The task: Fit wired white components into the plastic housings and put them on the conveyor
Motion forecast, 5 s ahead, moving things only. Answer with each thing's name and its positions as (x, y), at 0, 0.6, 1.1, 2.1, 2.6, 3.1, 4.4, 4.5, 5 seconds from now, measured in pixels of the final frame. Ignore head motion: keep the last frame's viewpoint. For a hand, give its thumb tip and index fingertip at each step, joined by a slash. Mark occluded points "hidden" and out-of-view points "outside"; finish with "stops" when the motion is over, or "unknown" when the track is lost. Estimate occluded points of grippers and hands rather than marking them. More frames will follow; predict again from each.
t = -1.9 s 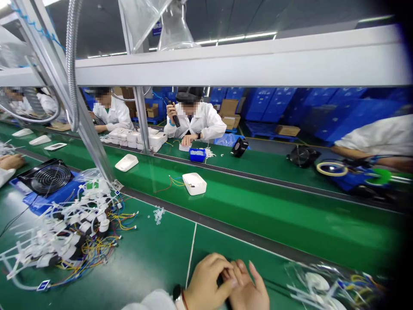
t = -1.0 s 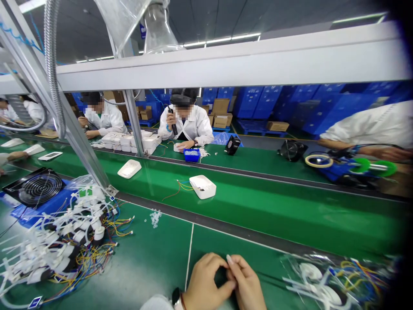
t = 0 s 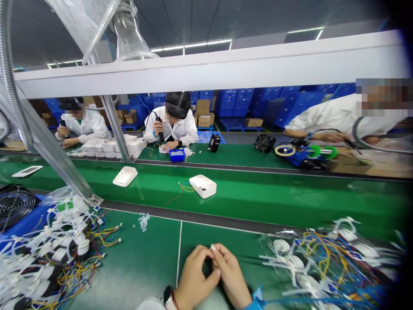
white plastic housing: (125, 177) (125, 177) (125, 177) (125, 177) (125, 177) (125, 177) (125, 177) (125, 177) (182, 185)
wired white pump with tubes: hidden hidden (62, 257) hidden hidden (177, 281) (188, 287) (188, 289) (186, 292)
left hand: (215, 272)/(217, 263) (210, 269)/(208, 255) (76, 236)/(72, 229) unknown
right hand: (212, 247)/(211, 256) (201, 246)/(201, 249) (180, 241)/(182, 240) (145, 231)/(148, 231) unknown

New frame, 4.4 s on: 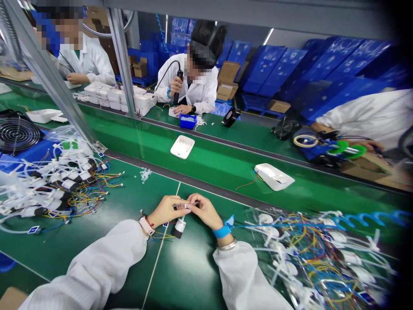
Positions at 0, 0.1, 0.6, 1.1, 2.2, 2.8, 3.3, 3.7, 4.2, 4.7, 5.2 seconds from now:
white plastic housing: (183, 146) (183, 146) (189, 149) (202, 169) (192, 218) stops
wired white pump with tubes: (179, 226) (179, 228) (177, 229) (177, 228) (199, 214) (198, 198) (194, 199) (192, 199) (189, 198) stops
left hand: (190, 209)/(192, 207) (189, 207)/(192, 206) (189, 205)/(192, 207) (188, 207)/(191, 208) (212, 193)/(205, 193) (191, 197)/(191, 196) (186, 198)/(190, 195) (184, 202)/(187, 200) (183, 202)/(186, 201) (184, 210)/(186, 201) (184, 214)/(186, 201)
right hand: (188, 205)/(192, 206) (191, 199)/(192, 200) (194, 157)/(197, 157) (211, 183)/(211, 178) (193, 213)/(192, 201) (208, 203)/(205, 199) (202, 204)/(197, 199) (200, 205)/(195, 201) (195, 203)/(193, 199) (187, 206)/(183, 206) (188, 208)/(183, 209)

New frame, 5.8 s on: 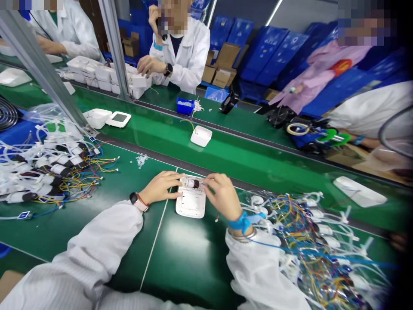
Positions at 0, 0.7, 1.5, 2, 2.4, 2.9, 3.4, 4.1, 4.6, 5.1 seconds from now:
left hand: (180, 195)/(182, 188) (180, 195)/(182, 188) (181, 195)/(182, 189) (195, 185)/(196, 183) (196, 183)/(194, 184) (195, 184)/(194, 185) (194, 184)/(195, 185) (192, 188)/(197, 182) (189, 194)/(197, 176) (189, 195)/(198, 177)
right hand: (199, 187)/(198, 183) (202, 189)/(201, 192) (204, 190)/(201, 187) (201, 181)/(199, 180) (207, 180)/(202, 178) (205, 196)/(203, 193) (207, 187)/(207, 190) (199, 191)/(198, 189) (201, 198)/(199, 188) (198, 196)/(199, 200)

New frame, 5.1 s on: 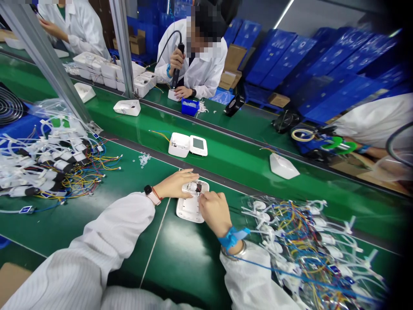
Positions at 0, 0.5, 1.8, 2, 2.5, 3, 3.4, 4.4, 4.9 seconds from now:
white plastic housing: (192, 202) (194, 209) (157, 112) (157, 117) (157, 117) (157, 117) (157, 117) (157, 117) hidden
wired white pump with tubes: (195, 187) (196, 192) (156, 110) (155, 113) (155, 113) (155, 113) (155, 113) hidden hidden
wired white pump with tubes: hidden hidden hidden hidden hidden hidden (26, 185) (35, 187) (6, 187)
left hand: (191, 197)/(201, 179) (187, 186)/(191, 171) (146, 170)/(149, 163) (151, 174)/(155, 170) (164, 194)/(152, 202) (92, 155)/(94, 156) (16, 170)/(12, 169) (25, 176)/(18, 173) outside
right hand: (200, 198)/(200, 203) (196, 182)/(194, 180) (166, 116)/(166, 115) (160, 131)/(160, 133) (150, 157)/(151, 159) stops

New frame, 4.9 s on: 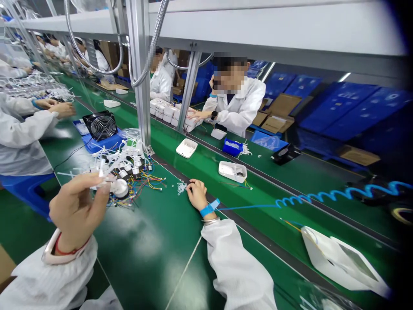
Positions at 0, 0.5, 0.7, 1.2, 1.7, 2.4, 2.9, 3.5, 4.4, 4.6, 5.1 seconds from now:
white plastic housing: (187, 148) (187, 148) (187, 148) (187, 148) (187, 148) (214, 163) (222, 166) (225, 227) (224, 243) stops
wired white pump with tubes: (119, 188) (202, 277) (203, 253) (204, 253) (203, 254) (203, 253) (205, 256) (207, 265) (235, 247) (250, 238) (222, 217)
left hand: (107, 188)/(99, 175) (215, 257)/(213, 257) (214, 234)/(214, 231) (209, 230)/(209, 229) (209, 233)/(211, 231) (210, 229)/(209, 229) (210, 229)/(210, 232) (217, 256)/(215, 258) (254, 243)/(247, 244) (259, 237)/(250, 232) (216, 214)/(215, 213)
right hand: (188, 188)/(187, 191) (201, 193)/(199, 195) (222, 203)/(219, 206) (212, 227)/(211, 230) (210, 227)/(212, 231) (218, 172)/(220, 171) (225, 175)/(226, 176) (235, 245)/(237, 231) (222, 244)/(222, 229) (246, 246)/(233, 232) (229, 225)/(227, 221)

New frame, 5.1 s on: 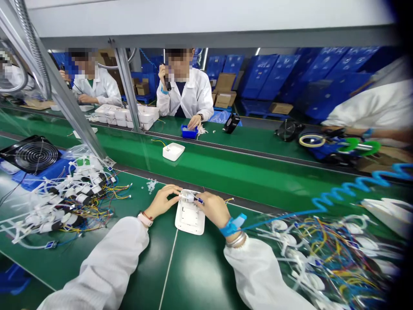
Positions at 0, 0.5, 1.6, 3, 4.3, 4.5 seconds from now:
wired white pump with tubes: (189, 197) (189, 197) (185, 196) (199, 201) (192, 199) (192, 200)
left hand: (181, 197)/(181, 196) (183, 197)/(185, 196) (183, 211)/(184, 199) (197, 202)/(198, 203) (192, 216)/(196, 190) (192, 216)/(196, 191)
right hand: (197, 201)/(195, 199) (195, 201)/(195, 200) (183, 205)/(181, 206) (199, 206)/(200, 203) (200, 207)/(198, 205) (203, 213)/(199, 204)

